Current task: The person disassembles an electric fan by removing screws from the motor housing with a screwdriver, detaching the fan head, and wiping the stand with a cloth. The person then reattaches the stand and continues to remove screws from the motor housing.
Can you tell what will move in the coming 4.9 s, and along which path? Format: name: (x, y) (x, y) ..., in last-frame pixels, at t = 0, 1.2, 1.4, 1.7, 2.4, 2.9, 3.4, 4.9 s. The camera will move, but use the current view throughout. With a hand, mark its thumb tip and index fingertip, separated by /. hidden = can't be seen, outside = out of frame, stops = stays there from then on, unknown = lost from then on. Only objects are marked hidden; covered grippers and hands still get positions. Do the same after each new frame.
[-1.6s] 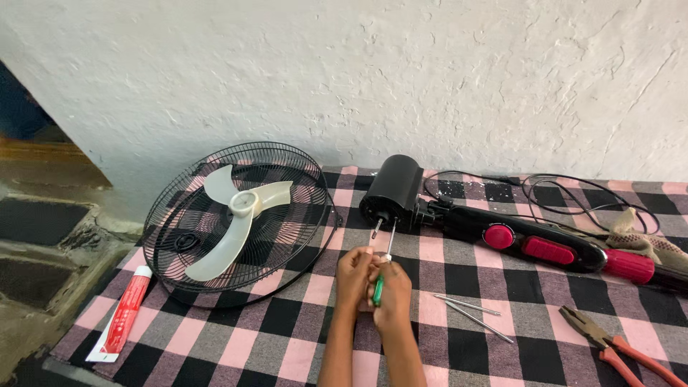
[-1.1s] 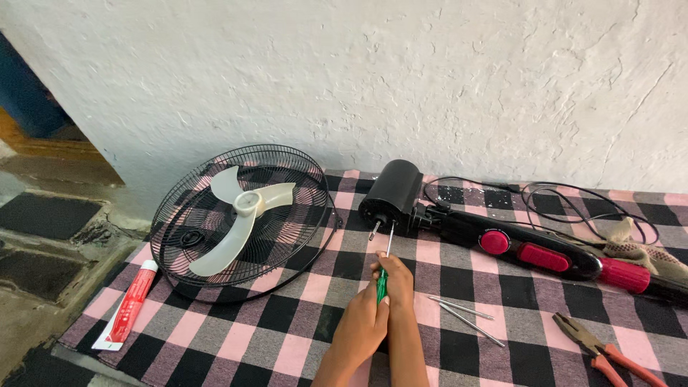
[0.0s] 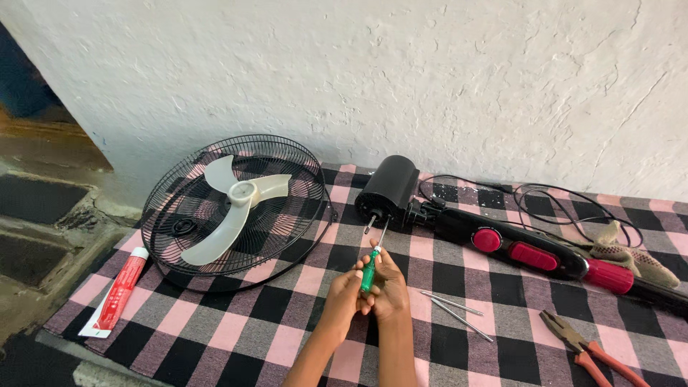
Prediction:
green screwdriver handle: (369, 272) (373, 285) (376, 297) (350, 282) (384, 283) stops
metal screwdriver bit: (383, 233) (404, 262) (418, 262) (418, 249) (353, 264) stops
metal screwdriver bit: (453, 303) (453, 303) (453, 303) (453, 303) (481, 302) (432, 262) (422, 261) (403, 238)
left hand: (362, 272)/(371, 283) (374, 292)/(364, 297) (369, 304)/(357, 315) (352, 294)/(356, 292) (387, 263)/(395, 284) (388, 267)/(399, 283) (394, 272)/(401, 288) (387, 275)/(390, 287)
right hand: (377, 255)/(370, 241) (413, 258)/(396, 254) (440, 257)/(424, 258) (419, 254)/(415, 250) (485, 312)/(479, 304) (431, 263)/(426, 261) (417, 255)/(424, 263) (395, 261)/(403, 251)

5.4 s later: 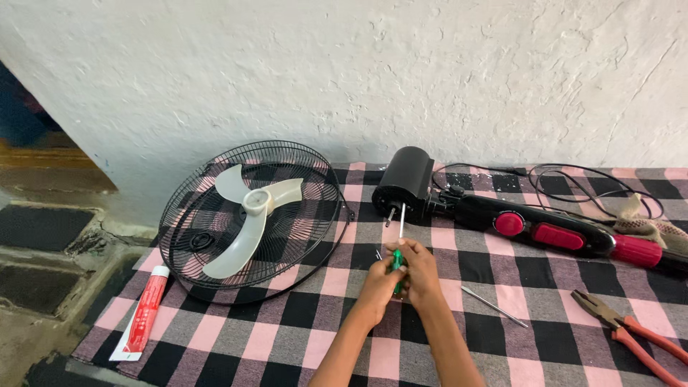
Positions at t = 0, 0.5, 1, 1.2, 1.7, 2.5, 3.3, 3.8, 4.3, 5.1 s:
green screwdriver handle: (397, 269) (394, 268) (394, 269) (395, 267) (398, 252) (387, 251) (387, 239) (386, 236) (380, 242) (383, 248)
metal screwdriver bit: (402, 221) (414, 222) (412, 224) (411, 224) (414, 221) (414, 220) (414, 211) (411, 211) stops
left hand: (403, 268)/(409, 268) (400, 273)/(404, 263) (399, 273)/(403, 261) (401, 272)/(403, 260) (405, 269)/(389, 255) (393, 255)/(385, 260) (395, 239)/(383, 252) (393, 233)/(389, 238) (371, 231)/(382, 251) (375, 239)/(381, 245)
right hand: (400, 245)/(396, 244) (400, 244)/(396, 243) (400, 245)/(394, 244) (400, 243)/(394, 243) (407, 231)/(399, 238) (399, 240)/(389, 237) (401, 233)/(387, 235) (397, 230)/(387, 224) (389, 225)/(387, 235) (391, 231)/(386, 229)

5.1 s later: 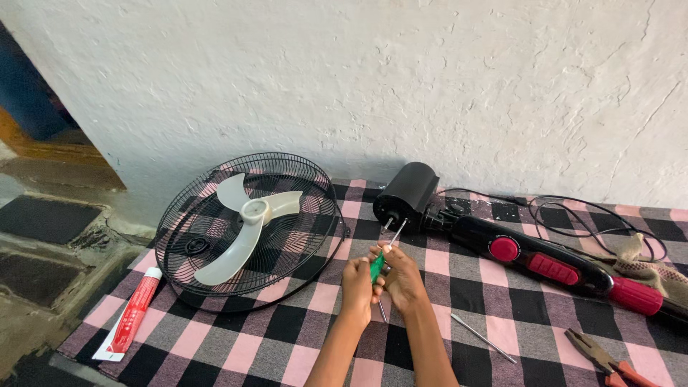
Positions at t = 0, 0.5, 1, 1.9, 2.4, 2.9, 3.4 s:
left hand: (367, 258)/(373, 265) (374, 261)/(367, 252) (375, 276)/(369, 269) (376, 276)/(371, 278) (377, 276)/(372, 283) stops

